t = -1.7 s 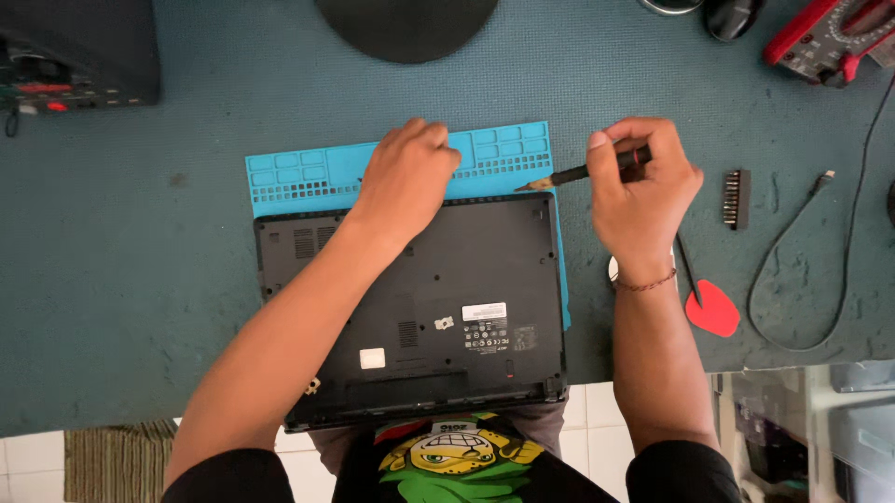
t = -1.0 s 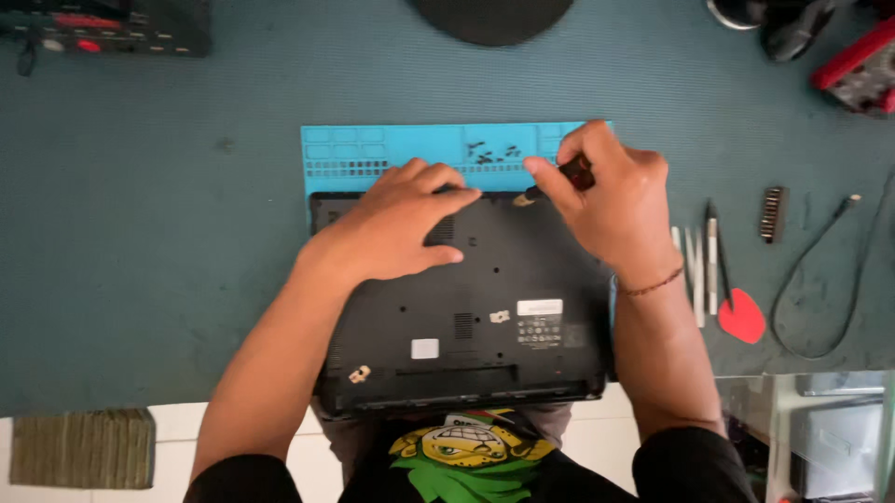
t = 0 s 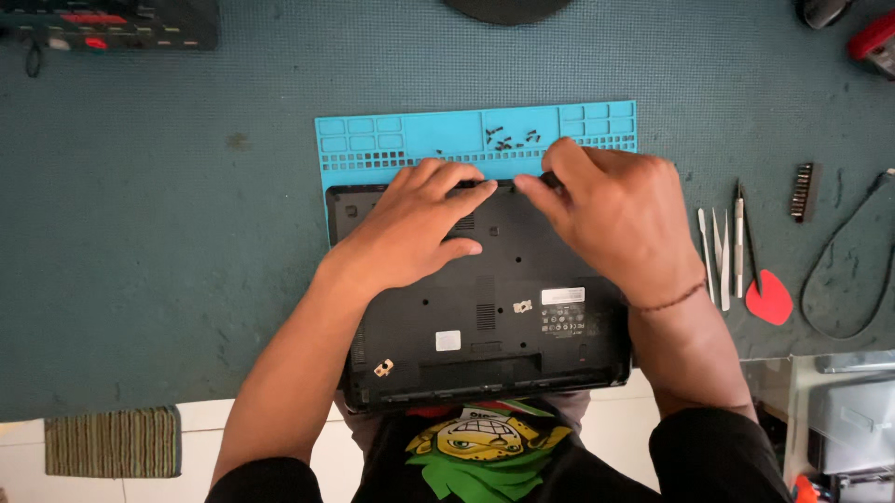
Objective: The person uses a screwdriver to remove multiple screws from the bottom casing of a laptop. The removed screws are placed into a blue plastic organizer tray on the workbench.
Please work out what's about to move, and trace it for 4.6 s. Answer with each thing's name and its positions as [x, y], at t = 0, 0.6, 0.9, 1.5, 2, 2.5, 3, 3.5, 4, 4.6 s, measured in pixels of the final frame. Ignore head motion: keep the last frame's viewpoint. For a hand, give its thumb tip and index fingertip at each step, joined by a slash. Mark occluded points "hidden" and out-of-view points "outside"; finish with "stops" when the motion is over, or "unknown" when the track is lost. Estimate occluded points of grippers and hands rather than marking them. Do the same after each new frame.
black and red screwdriver: [547, 180] [525, 188] [546, 176] hidden hidden [533, 180] [548, 171] [538, 181] [548, 173] [536, 179]
right hand: [522, 175]/[570, 184] [524, 189]/[564, 204] [522, 176]/[547, 163] [528, 170]/[557, 182] [536, 172]/[546, 180] [555, 182]/[536, 171] [532, 169]/[554, 161] [547, 177]/[543, 170] [527, 174]/[552, 163] [556, 188]/[534, 172]

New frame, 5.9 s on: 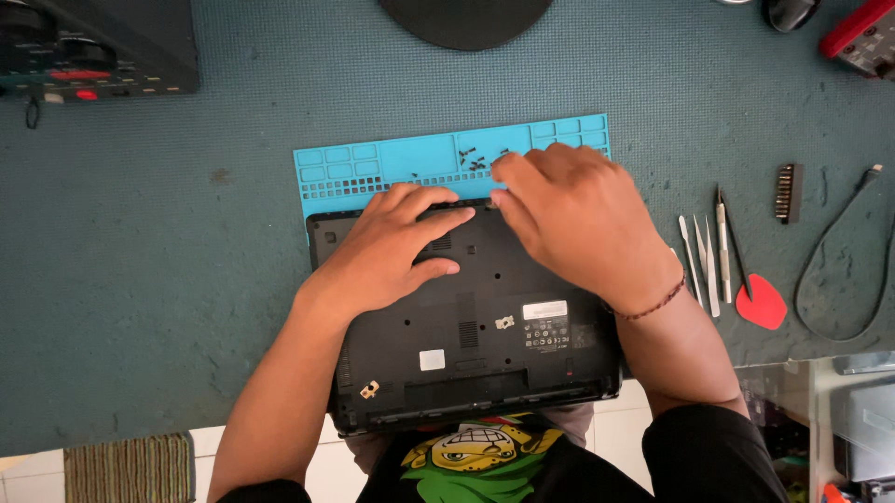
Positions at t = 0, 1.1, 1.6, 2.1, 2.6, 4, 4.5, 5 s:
black and red screwdriver: [501, 196] [503, 196] [503, 195] [544, 187] [537, 196] [527, 201] [442, 208] [408, 203]
left hand: [453, 266]/[470, 214] [454, 267]/[469, 213] [453, 266]/[470, 212] [463, 251]/[468, 214] [459, 233]/[461, 235] [359, 220]/[361, 205] [382, 249]/[375, 210] [383, 257]/[382, 218]
right hand: [504, 187]/[518, 184] [503, 186]/[520, 188] [510, 191]/[509, 184] [519, 177]/[535, 173] [554, 172]/[559, 174] [538, 185]/[556, 182] [430, 197]/[448, 193] [395, 184]/[413, 186]

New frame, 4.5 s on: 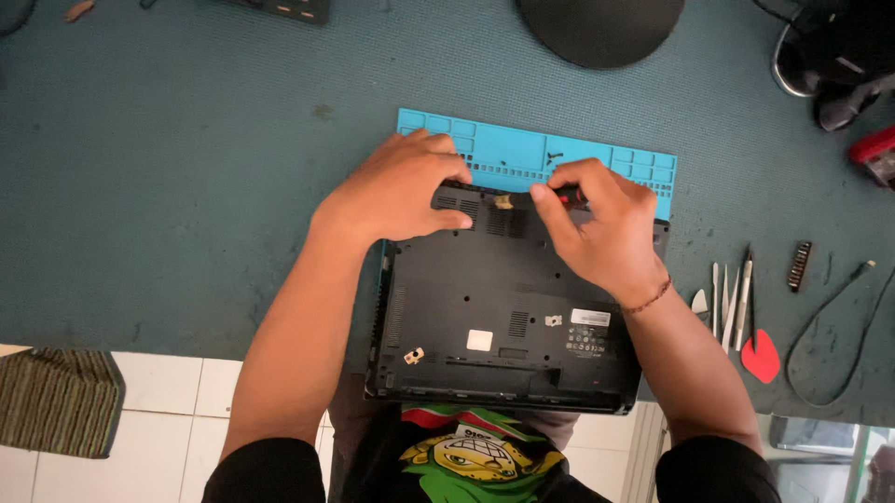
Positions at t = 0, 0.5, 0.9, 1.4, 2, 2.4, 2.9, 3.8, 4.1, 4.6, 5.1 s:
black and red screwdriver: [543, 198] [521, 184] [514, 184] [509, 189] [486, 194] [489, 192] [502, 185] [492, 193] [492, 192] [493, 196] [501, 185]
right hand: [534, 185]/[553, 186] [514, 164]/[532, 169] [510, 165]/[529, 170] [499, 177]/[515, 186] [488, 190]/[497, 194] [497, 183]/[509, 185] [497, 185]/[501, 171] [497, 195]/[493, 183] [503, 186]/[512, 183] [496, 199]/[498, 193] [490, 190]/[502, 173]

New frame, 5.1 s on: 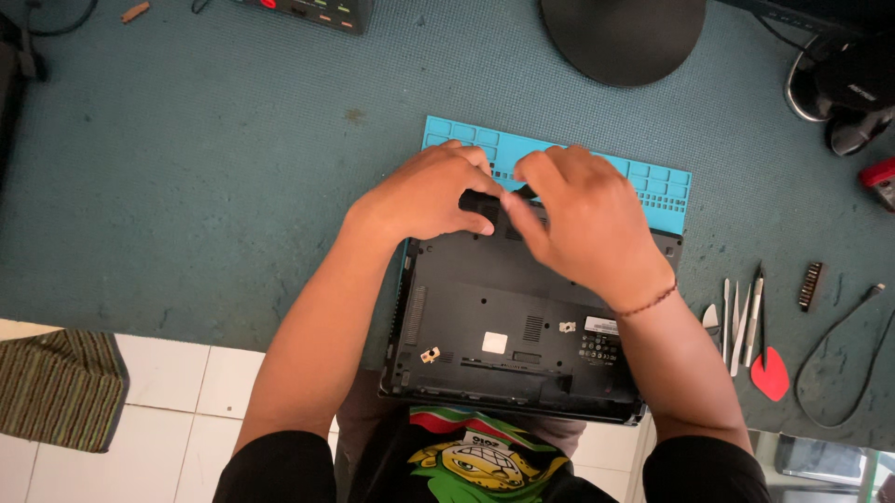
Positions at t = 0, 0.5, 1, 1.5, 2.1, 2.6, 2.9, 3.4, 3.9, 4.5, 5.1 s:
right hand: [514, 196]/[527, 180] [522, 189]/[527, 181] [522, 198]/[521, 190] [517, 201]/[514, 192] [516, 181]/[533, 175] [521, 186]/[526, 180] [522, 183]/[530, 166] [524, 186]/[525, 176] [526, 194]/[523, 184] [523, 192]/[520, 180] [525, 182]/[536, 165]

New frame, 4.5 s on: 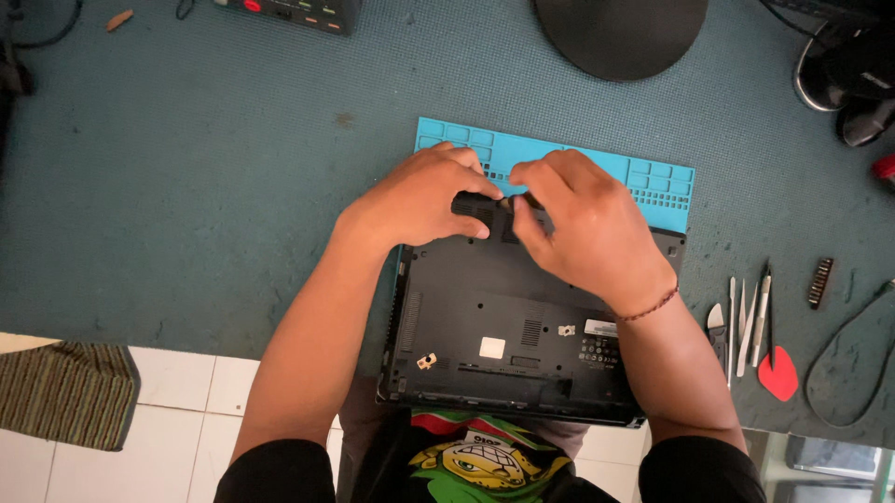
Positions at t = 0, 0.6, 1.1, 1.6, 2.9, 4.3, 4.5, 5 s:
black and red screwdriver: [524, 200] [533, 192] [521, 200] [612, 218] [721, 214] [459, 169] [448, 169] [435, 179]
left hand: [486, 240]/[492, 200] [486, 240]/[492, 200] [486, 240]/[492, 201] [527, 245]/[523, 228] [581, 173]/[565, 182] [415, 209]/[422, 176] [414, 209]/[421, 178] [414, 209]/[415, 184]
right hand: [517, 195]/[515, 183] [520, 184]/[530, 167] [524, 193]/[517, 195] [628, 207]/[647, 200] [726, 208]/[760, 207] [454, 167]/[452, 141] [435, 171]/[431, 149] [414, 166]/[454, 185]

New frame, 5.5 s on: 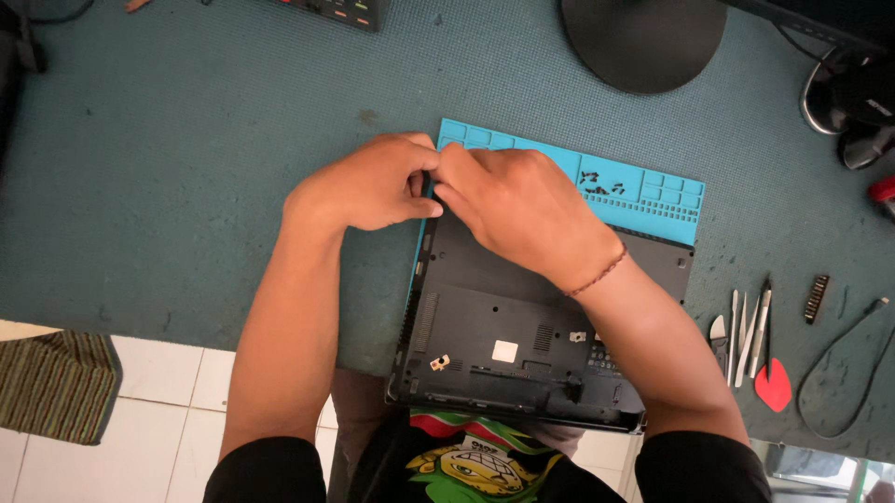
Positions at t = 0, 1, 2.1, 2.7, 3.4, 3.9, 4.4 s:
right hand: [447, 183]/[471, 188] [456, 180]/[474, 179] [455, 174]/[466, 167] [452, 182]/[472, 176] [461, 179]/[474, 172] [457, 186]/[469, 168] [469, 184]/[469, 169]

